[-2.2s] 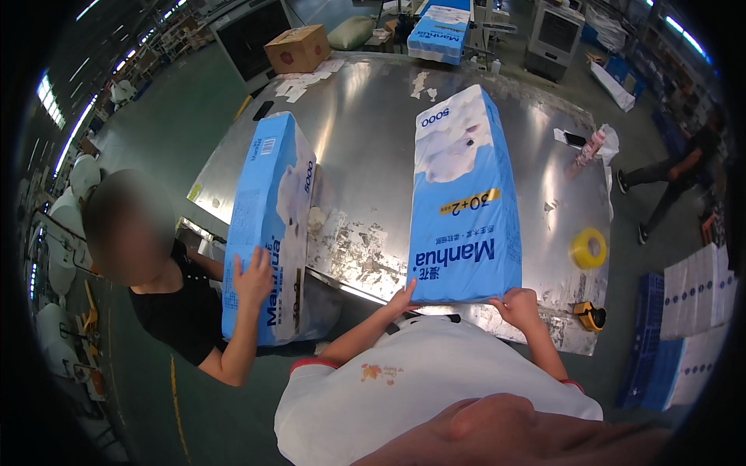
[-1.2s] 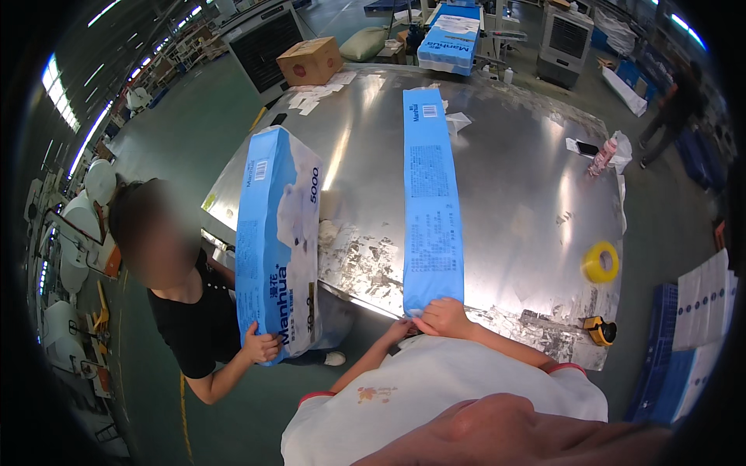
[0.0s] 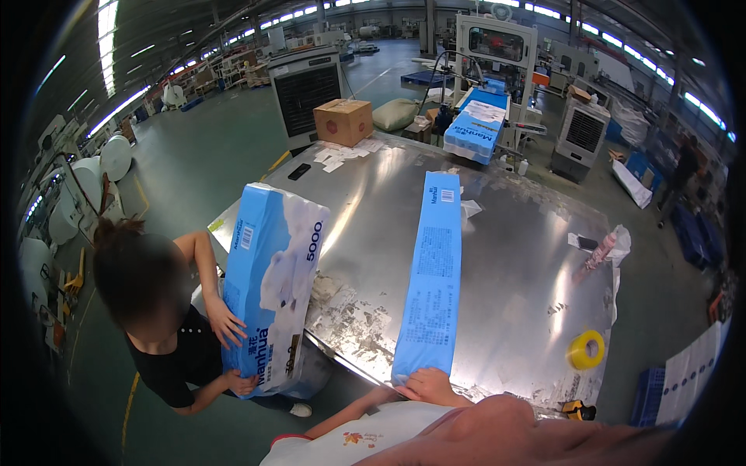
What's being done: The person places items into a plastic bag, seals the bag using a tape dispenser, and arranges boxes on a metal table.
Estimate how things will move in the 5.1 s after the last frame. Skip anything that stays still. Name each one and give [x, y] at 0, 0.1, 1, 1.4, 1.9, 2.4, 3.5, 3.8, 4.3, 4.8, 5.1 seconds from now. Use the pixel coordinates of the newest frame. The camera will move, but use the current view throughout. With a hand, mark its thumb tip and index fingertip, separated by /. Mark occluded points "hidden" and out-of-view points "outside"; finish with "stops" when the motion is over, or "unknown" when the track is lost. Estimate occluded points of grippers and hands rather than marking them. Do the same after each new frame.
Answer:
blue Manhua tissue pack: [434, 277] [435, 278] [424, 290] [432, 287] [469, 320] [479, 342] [480, 349] [482, 348] [484, 347] [469, 360] [468, 350]
right hand: [400, 390]/[413, 387] [401, 391]/[413, 387] [413, 390]/[414, 386] [428, 395]/[429, 392] [566, 419]/[563, 411] [600, 378]/[604, 373] [614, 350]/[616, 357] [614, 354]/[618, 357] [625, 373]/[619, 383] [606, 357]/[605, 355] [598, 312]/[597, 311]

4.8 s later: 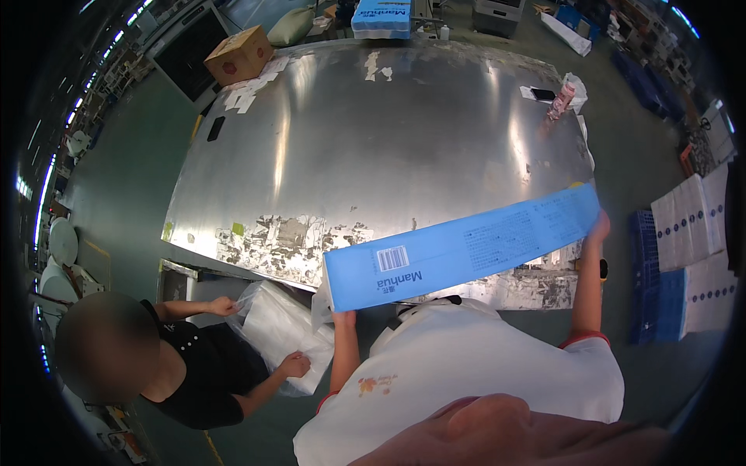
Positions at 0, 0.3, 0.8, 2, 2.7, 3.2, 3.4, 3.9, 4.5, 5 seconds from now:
blue Manhua tissue pack: [469, 247] [461, 237] [434, 197] [467, 198] [465, 196] [462, 193] [464, 193] [475, 200] [468, 192] [484, 179]
left hand: [337, 287]/[340, 279] [349, 300]/[355, 292] [401, 296]/[409, 294] [397, 311]/[411, 312] [394, 320]/[398, 319] [408, 308]/[393, 291] [413, 307]/[397, 290] [429, 314]/[417, 305] [427, 309]/[420, 309] [442, 298]/[441, 295]
right hand: [602, 209]/[599, 207] [580, 164]/[578, 163] [493, 88]/[510, 84] [443, 165]/[446, 142] [393, 228]/[380, 239] [415, 245]/[393, 244] [435, 115]/[420, 109] [471, 68]/[469, 68] [488, 179]/[499, 159] [492, 172]/[502, 158]

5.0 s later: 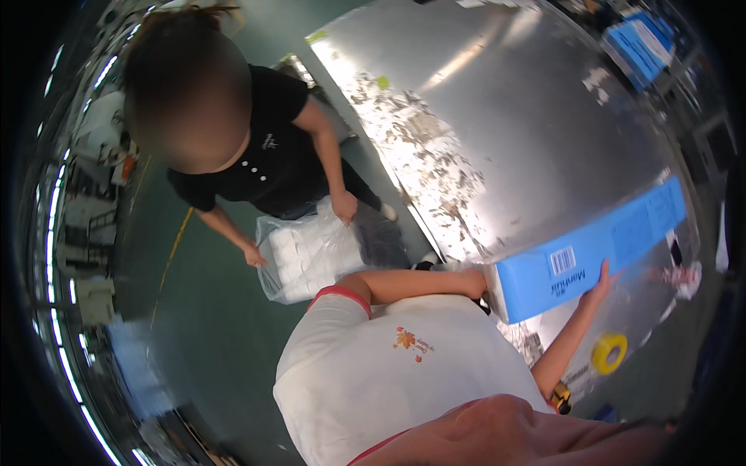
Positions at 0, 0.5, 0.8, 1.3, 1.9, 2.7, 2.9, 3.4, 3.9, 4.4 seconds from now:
blue Manhua tissue pack: [592, 254] [599, 249] [596, 248] [600, 252] [596, 246] [598, 234] [597, 230] [586, 205] [579, 202] [579, 202]
clear plastic bag of tissue packs: [326, 254] [326, 254] [326, 254] [326, 254] [326, 254] [326, 254] [326, 254] [326, 254] [326, 254] [311, 306]
left hand: [474, 294]/[476, 290] [483, 293]/[484, 293] [480, 306]/[497, 301] [483, 278]/[485, 281] [487, 292]/[490, 276] [486, 271]/[493, 271] [480, 263]/[489, 261] [465, 212]/[468, 211] [376, 263]/[361, 247] [341, 324]/[329, 317]
right hand: [607, 259]/[621, 258] [616, 279]/[606, 272] [505, 318]/[503, 309] [491, 303]/[487, 302] [460, 277]/[454, 277] [509, 309]/[506, 307] [533, 296]/[543, 289] [518, 243]/[534, 233] [491, 275]/[484, 270] [461, 261]/[453, 258]

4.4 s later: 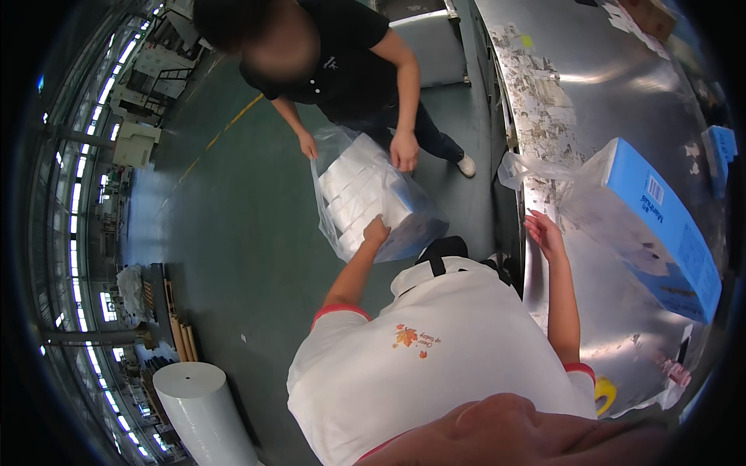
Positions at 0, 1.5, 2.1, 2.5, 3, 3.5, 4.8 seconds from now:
clear plastic bag of tissue packs: [371, 198] [366, 196] [376, 212] [370, 253] [383, 313] [380, 318] [390, 398]
left hand: [392, 228]/[383, 218] [371, 256]/[369, 249] [385, 254]/[376, 251] [377, 307]/[369, 302] [357, 367]/[352, 361] [353, 379]/[350, 375] [394, 444]/[391, 440]
right hand: [541, 217]/[534, 212] [443, 322]/[444, 324] [428, 374]/[430, 374] [419, 393]/[416, 395] [357, 366]/[355, 359] [365, 381]/[368, 381] [407, 443]/[405, 442]

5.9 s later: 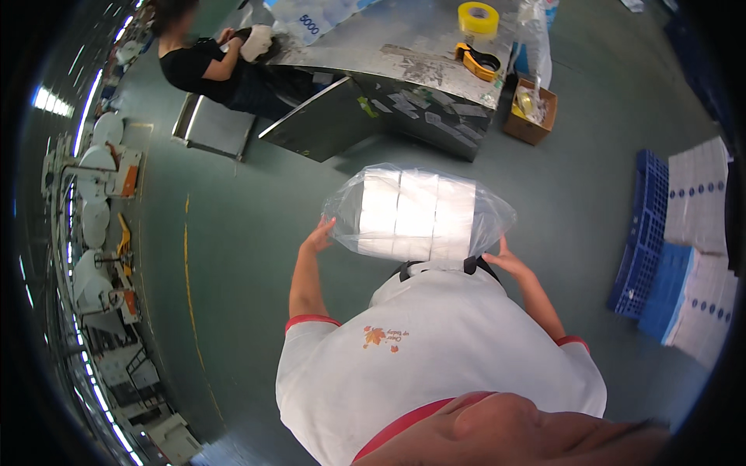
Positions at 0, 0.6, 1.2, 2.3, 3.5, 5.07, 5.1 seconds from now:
clear plastic bag of tissue packs: [417, 216] [424, 215] [483, 229] [600, 190] [601, 172] [605, 165] [604, 165]
left hand: [335, 220]/[323, 218] [327, 202]/[335, 203] [397, 229]/[397, 231] [549, 113]/[555, 113] [573, 188]/[569, 193] [597, 174]/[604, 160] [596, 175]/[604, 161]
right hand: [486, 250]/[505, 226] [523, 203]/[516, 193] [548, 239]/[547, 240] [638, 244]/[637, 241] [609, 215]/[603, 218] [599, 177]/[597, 189] [596, 180]/[596, 191]

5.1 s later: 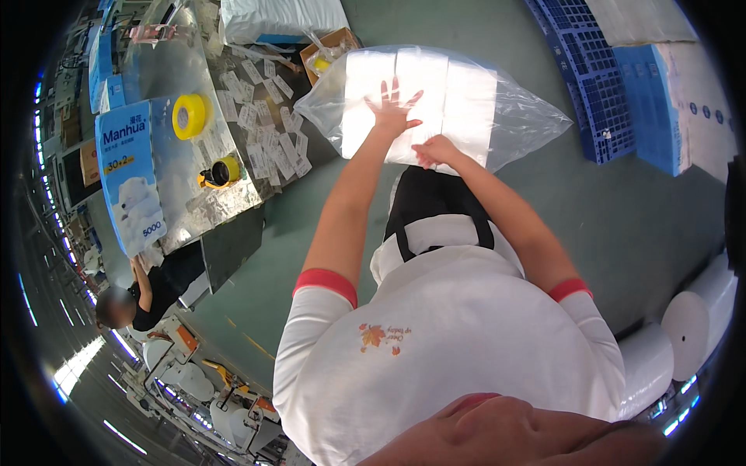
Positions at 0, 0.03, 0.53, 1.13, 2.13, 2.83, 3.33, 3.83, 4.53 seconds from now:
clear plastic bag of tissue packs: [420, 108] [419, 109] [421, 117] [417, 118] [426, 114] [417, 117] [410, 122] [424, 114] [358, 134]
yellow and black tape dispenser: [219, 174] [219, 174] [219, 174] [219, 174] [219, 174] [219, 174] [219, 174] [234, 165] [232, 166]
left hand: [421, 125]/[420, 95] [421, 125]/[420, 95] [426, 135]/[425, 104] [424, 140]/[422, 108] [426, 132]/[425, 101] [412, 118]/[414, 100] [245, 162]/[245, 160] [239, 169]/[235, 176] [272, 217]/[267, 216]
right hand: [413, 147]/[422, 160] [414, 150]/[425, 162] [423, 170]/[438, 175] [416, 173]/[430, 174] [434, 107]/[431, 122] [435, 140]/[427, 153] [442, 135]/[436, 148] [456, 129]/[449, 142] [307, 185]/[316, 189]

